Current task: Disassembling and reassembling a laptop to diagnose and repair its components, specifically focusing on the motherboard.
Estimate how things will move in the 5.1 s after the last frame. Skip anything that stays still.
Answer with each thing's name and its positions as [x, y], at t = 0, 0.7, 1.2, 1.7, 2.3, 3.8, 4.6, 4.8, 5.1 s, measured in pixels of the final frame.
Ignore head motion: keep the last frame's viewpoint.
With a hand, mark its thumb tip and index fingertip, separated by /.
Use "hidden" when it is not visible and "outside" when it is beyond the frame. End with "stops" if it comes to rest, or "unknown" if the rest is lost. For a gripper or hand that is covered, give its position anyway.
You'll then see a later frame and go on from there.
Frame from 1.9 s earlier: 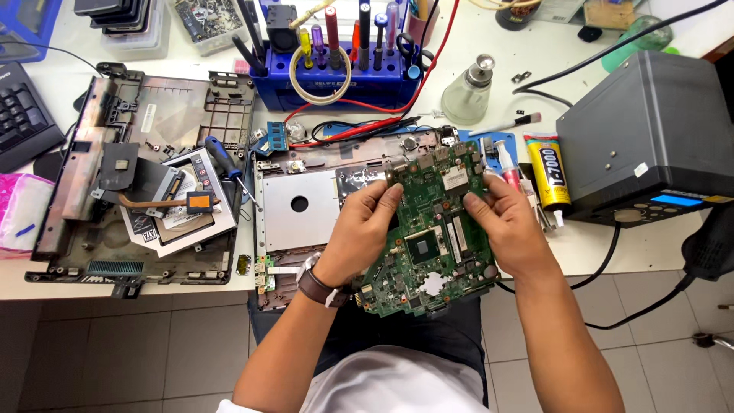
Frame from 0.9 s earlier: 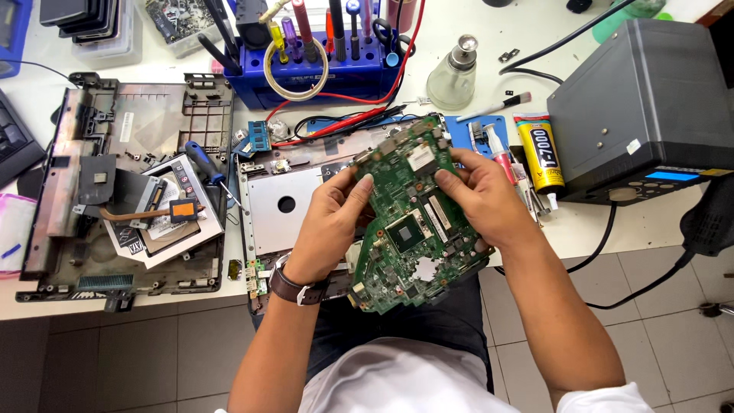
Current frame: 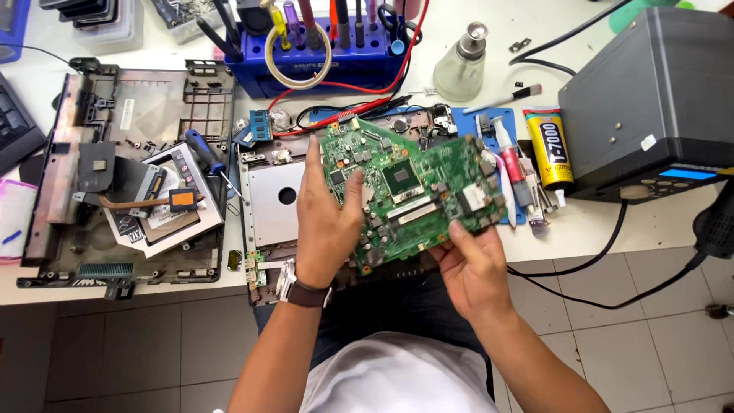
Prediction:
green laptop motherboard: [407, 197] [399, 199] [394, 200] [400, 219] [406, 218] [508, 210] [492, 203] stops
left hand: [360, 170]/[313, 135] [331, 166]/[307, 123] [326, 174]/[326, 153] [335, 183]/[329, 168] [349, 171]/[352, 157] [475, 293]/[451, 205] [407, 191]/[408, 176] [414, 200]/[413, 184] [419, 195]/[411, 187]
right hand: [454, 222]/[461, 209] [475, 186]/[474, 162] [468, 197]/[470, 176] [465, 200]/[472, 180] [445, 266]/[424, 206] [528, 266]/[515, 270] [467, 246]/[472, 203] [466, 221]/[467, 191] [454, 234]/[459, 193]

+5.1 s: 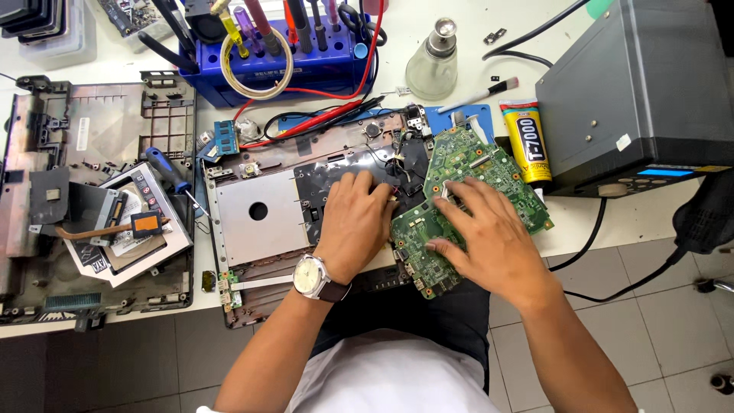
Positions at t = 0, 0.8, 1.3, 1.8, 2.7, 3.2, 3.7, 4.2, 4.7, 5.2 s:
green laptop motherboard: [468, 206] [462, 210] [459, 218] [459, 219] [451, 217] [448, 213] stops
left hand: [393, 204]/[384, 197] [366, 181]/[377, 160] [374, 170]/[366, 167] [376, 166]/[364, 173] [394, 206]/[395, 200] [388, 201]/[386, 200] [398, 201]/[391, 204] stops
right hand: [429, 245]/[433, 201] [459, 212]/[495, 163] [456, 217]/[508, 149] [455, 219]/[499, 157] [449, 215]/[489, 158] [452, 213]/[487, 160] [452, 214]/[487, 160] [452, 215]/[486, 160] [450, 216]/[487, 161] [408, 260]/[416, 221]

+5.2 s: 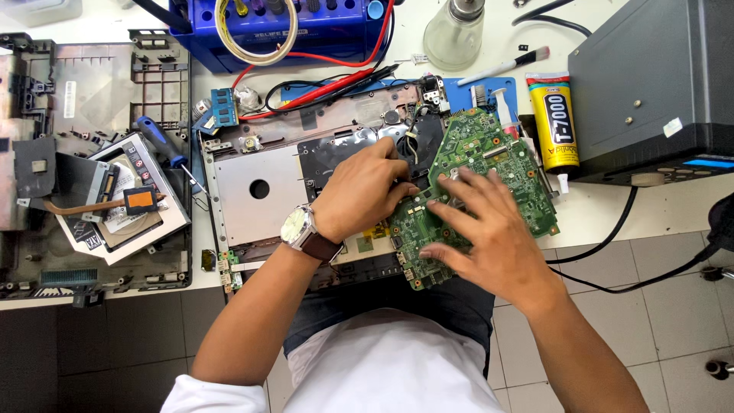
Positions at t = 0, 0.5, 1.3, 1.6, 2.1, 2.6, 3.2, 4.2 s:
green laptop motherboard: [468, 195] [465, 196] [465, 197] [466, 196] [465, 196] [464, 199] [469, 204] [482, 211]
small cable with white connector: [413, 182] [413, 186] [413, 186] [413, 185] [413, 187] [409, 190] hidden [396, 178]
left hand: [410, 189]/[403, 185] [408, 190]/[408, 186] [411, 190]/[415, 188] [412, 190]/[415, 189] [411, 191]/[412, 190] [407, 192]/[408, 193] [398, 197]/[402, 182] [400, 218]/[400, 198]
right hand: [418, 247]/[428, 206] [414, 251]/[421, 210] [415, 247]/[420, 208] [414, 249]/[421, 205] [414, 249]/[421, 207] [429, 224]/[446, 178] [446, 191]/[506, 128] [492, 171]/[549, 132]

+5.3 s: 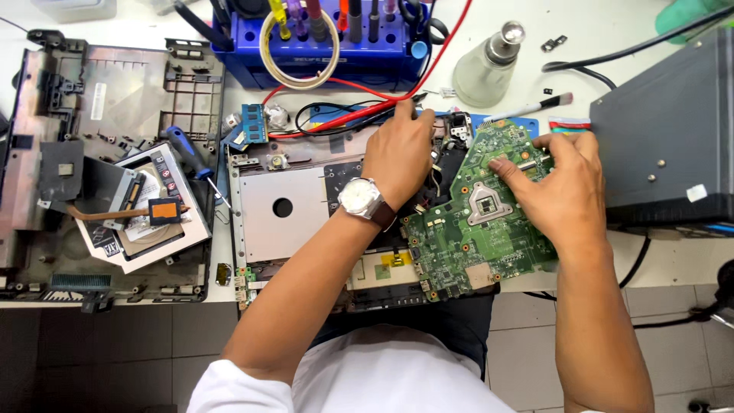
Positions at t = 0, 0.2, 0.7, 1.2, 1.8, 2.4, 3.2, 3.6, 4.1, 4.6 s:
green laptop motherboard: [491, 212] [486, 207] [489, 208] [495, 212] [510, 231] [523, 249] [495, 241] [497, 248] [528, 260] [501, 263]
red and black multimeter probes: [367, 115] [368, 118] [369, 125] [375, 137] stops
left hand: [414, 139]/[419, 134] [421, 135]/[428, 133] [441, 150]/[448, 117] [456, 194]/[445, 156] [418, 211]/[417, 188] [432, 235]/[438, 211] [431, 253]/[424, 247] [434, 250]/[437, 233] [410, 235]/[412, 221] [427, 237]/[413, 238]
right hand: [496, 163]/[532, 146] [491, 154]/[529, 136] [495, 157]/[533, 141] [512, 163]/[551, 151] [552, 183]/[590, 185] [577, 207]/[600, 207] [518, 215]/[545, 182] [459, 247]/[486, 230] [505, 249]/[532, 241] [449, 261]/[469, 229]

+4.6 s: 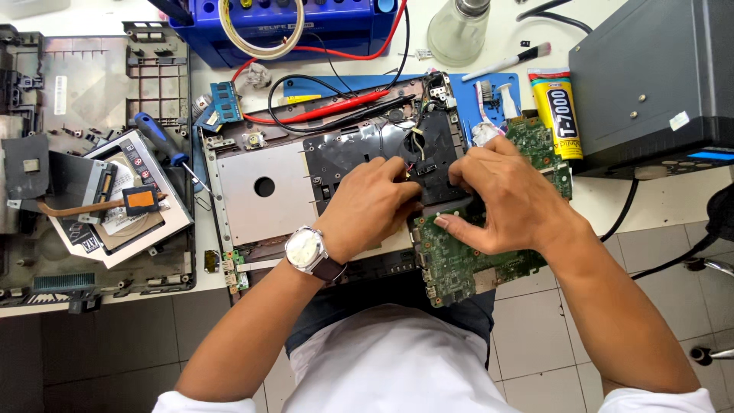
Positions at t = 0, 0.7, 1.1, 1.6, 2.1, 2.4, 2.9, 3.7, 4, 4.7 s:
small cable with white connector: [411, 178] [417, 175] [419, 174] [405, 173] [405, 173] [419, 172] [429, 177] [434, 174] [433, 179] [435, 189]
left hand: [416, 202]/[401, 203] [412, 192]/[401, 196] [422, 198]/[435, 187] [385, 156]/[391, 147] [395, 171]/[387, 167] [421, 195]/[423, 184] [413, 194]/[419, 190] [432, 173]/[417, 174] [433, 181]/[416, 180] [422, 187]/[421, 186]
right hand: [439, 221]/[456, 185] [428, 250]/[436, 165] [430, 253]/[429, 158] [425, 240]/[442, 166] [423, 237]/[454, 184] [431, 235]/[454, 190] [439, 240]/[454, 186] stops

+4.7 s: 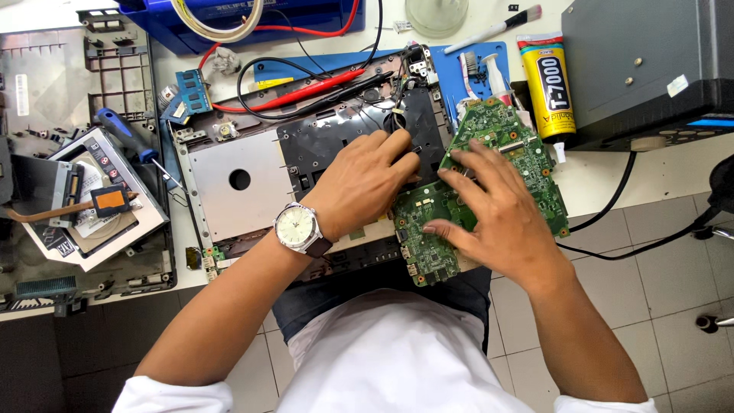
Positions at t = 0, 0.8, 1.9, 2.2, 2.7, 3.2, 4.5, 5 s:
green laptop motherboard: [477, 193] [465, 194] [455, 177] stops
small cable with white connector: [415, 174] [408, 176] [406, 167] [407, 167] [407, 174] [407, 174] [386, 160] [386, 160]
left hand: [402, 173]/[400, 172] [387, 182]/[395, 183] [383, 183]/[390, 183] [386, 182]/[397, 181] [381, 187]/[395, 187] [389, 189]/[391, 188] [398, 200]/[385, 195] [398, 194]/[390, 195]
right hand: [424, 229]/[440, 171] [453, 184]/[507, 128] [420, 183]/[416, 157] [419, 183]/[415, 157] [418, 183]/[415, 157] [416, 182]/[415, 156] [409, 195]/[411, 184] [412, 193]/[405, 186]

